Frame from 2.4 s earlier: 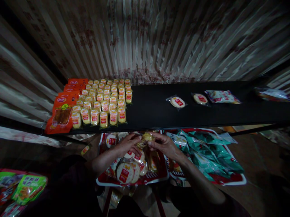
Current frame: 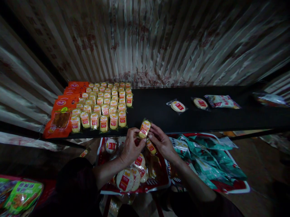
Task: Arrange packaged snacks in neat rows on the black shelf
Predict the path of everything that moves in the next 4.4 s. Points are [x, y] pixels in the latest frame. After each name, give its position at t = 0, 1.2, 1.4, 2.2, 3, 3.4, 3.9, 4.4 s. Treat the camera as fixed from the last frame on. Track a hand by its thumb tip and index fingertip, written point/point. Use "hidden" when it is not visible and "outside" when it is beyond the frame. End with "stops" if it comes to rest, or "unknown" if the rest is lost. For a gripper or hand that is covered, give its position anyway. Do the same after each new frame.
yellow wrapped cake with red label: [145, 129] [145, 124] [145, 123] [140, 114] [135, 110] [132, 106] [130, 105] [129, 105]
left hand: [143, 139]/[139, 132] [141, 140]/[144, 126] [141, 139]/[144, 125] [138, 132]/[139, 118] [137, 130]/[137, 115] [137, 129]/[136, 114] [137, 128]/[135, 112] [136, 128]/[134, 111]
right hand: [150, 135]/[149, 124] [149, 131]/[148, 123] [149, 129]/[148, 122] [142, 120]/[143, 114] [137, 115]/[138, 109] [134, 111]/[135, 106] [131, 109]/[132, 105] [133, 110]/[132, 106]

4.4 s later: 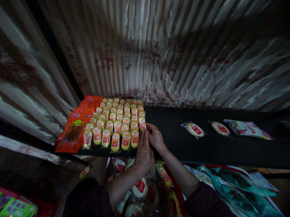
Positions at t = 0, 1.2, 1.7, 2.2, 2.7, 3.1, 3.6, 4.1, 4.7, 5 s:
yellow wrapped cake with red label: [164, 176] [164, 176] [164, 176] [164, 176] [165, 177] [165, 177] [165, 178] [168, 175] [161, 155] [160, 153]
left hand: [149, 151]/[147, 132] [149, 151]/[147, 133] [148, 152]/[149, 135] [150, 157]/[157, 145] [158, 189]/[163, 177] [160, 193]/[162, 173] [158, 185]/[161, 170] [162, 183]/[164, 163] [158, 163]/[158, 145] [157, 162]/[157, 144]
right hand: [145, 129]/[144, 125] [146, 125]/[145, 121] [152, 134]/[151, 129] [165, 163]/[160, 160] [167, 172]/[163, 167] [163, 174]/[159, 168] [167, 177]/[164, 174] [170, 172]/[163, 166] [165, 155]/[158, 147] [165, 152]/[159, 145]

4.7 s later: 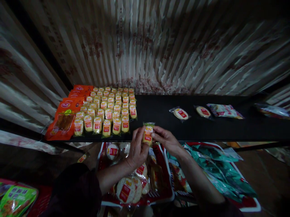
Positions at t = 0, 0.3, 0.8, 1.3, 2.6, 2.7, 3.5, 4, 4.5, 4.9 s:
yellow wrapped cake with red label: [148, 135] [148, 133] [145, 131] [145, 129] [147, 128] stops
left hand: [145, 142]/[145, 127] [144, 141]/[145, 126] [143, 138]/[142, 123] [143, 138]/[142, 125] [147, 137]/[144, 123] [148, 137]/[144, 123] [146, 132]/[144, 124] [147, 132]/[145, 125] [149, 132]/[143, 123] [147, 134]/[143, 123]

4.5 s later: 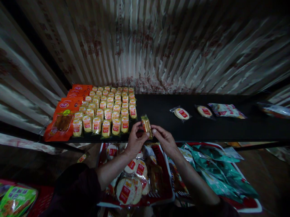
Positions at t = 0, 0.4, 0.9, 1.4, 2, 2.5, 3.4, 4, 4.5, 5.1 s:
yellow wrapped cake with red label: [147, 127] [146, 128] [147, 125] [139, 118] [135, 118] [134, 117] [134, 117] [134, 120] stops
left hand: [150, 133]/[143, 123] [147, 135]/[143, 123] [143, 140]/[144, 125] [140, 139]/[139, 122] [140, 140]/[138, 123] [140, 140]/[138, 123] [140, 140]/[137, 121] [147, 159]/[157, 152] unknown
right hand: [153, 131]/[148, 128] [149, 133]/[146, 129] [148, 129]/[147, 122] [141, 123]/[142, 115] [138, 121]/[138, 113] [137, 121]/[137, 113] [137, 121]/[136, 115] [159, 146]/[158, 147] [160, 149]/[156, 144] [159, 150]/[156, 151]

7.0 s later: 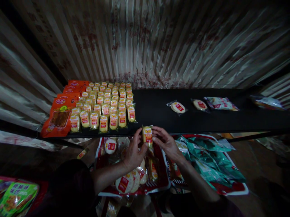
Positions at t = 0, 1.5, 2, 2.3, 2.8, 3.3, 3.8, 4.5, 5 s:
yellow wrapped cake with red label: [148, 136] [146, 131] [146, 131] [146, 130] [143, 130] [142, 129] [142, 130] [143, 130] [146, 131]
left hand: [147, 143]/[141, 129] [144, 141]/[140, 126] [143, 140]/[139, 126] [144, 140]/[142, 129] [146, 137]/[143, 129] [141, 133]/[141, 128] [141, 133]/[143, 129] [143, 134]/[145, 131] [147, 141]/[144, 126]

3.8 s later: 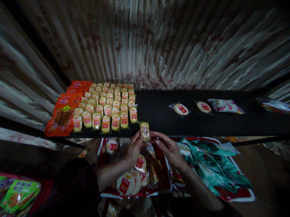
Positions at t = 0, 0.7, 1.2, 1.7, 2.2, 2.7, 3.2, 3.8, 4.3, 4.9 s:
yellow wrapped cake with red label: [145, 131] [145, 132] [148, 133] [152, 132] [144, 122] [137, 121] stops
left hand: [144, 135]/[146, 130] [145, 136]/[147, 132] [149, 142]/[147, 128] [152, 150]/[150, 130] [141, 140]/[143, 123] [135, 136]/[136, 120] [135, 136]/[136, 120] [134, 135]/[136, 119] stops
right hand: [157, 141]/[153, 134] [157, 141]/[152, 136] [155, 144]/[150, 135] [151, 139]/[147, 134] [144, 128]/[143, 122] [138, 126]/[138, 118] stops

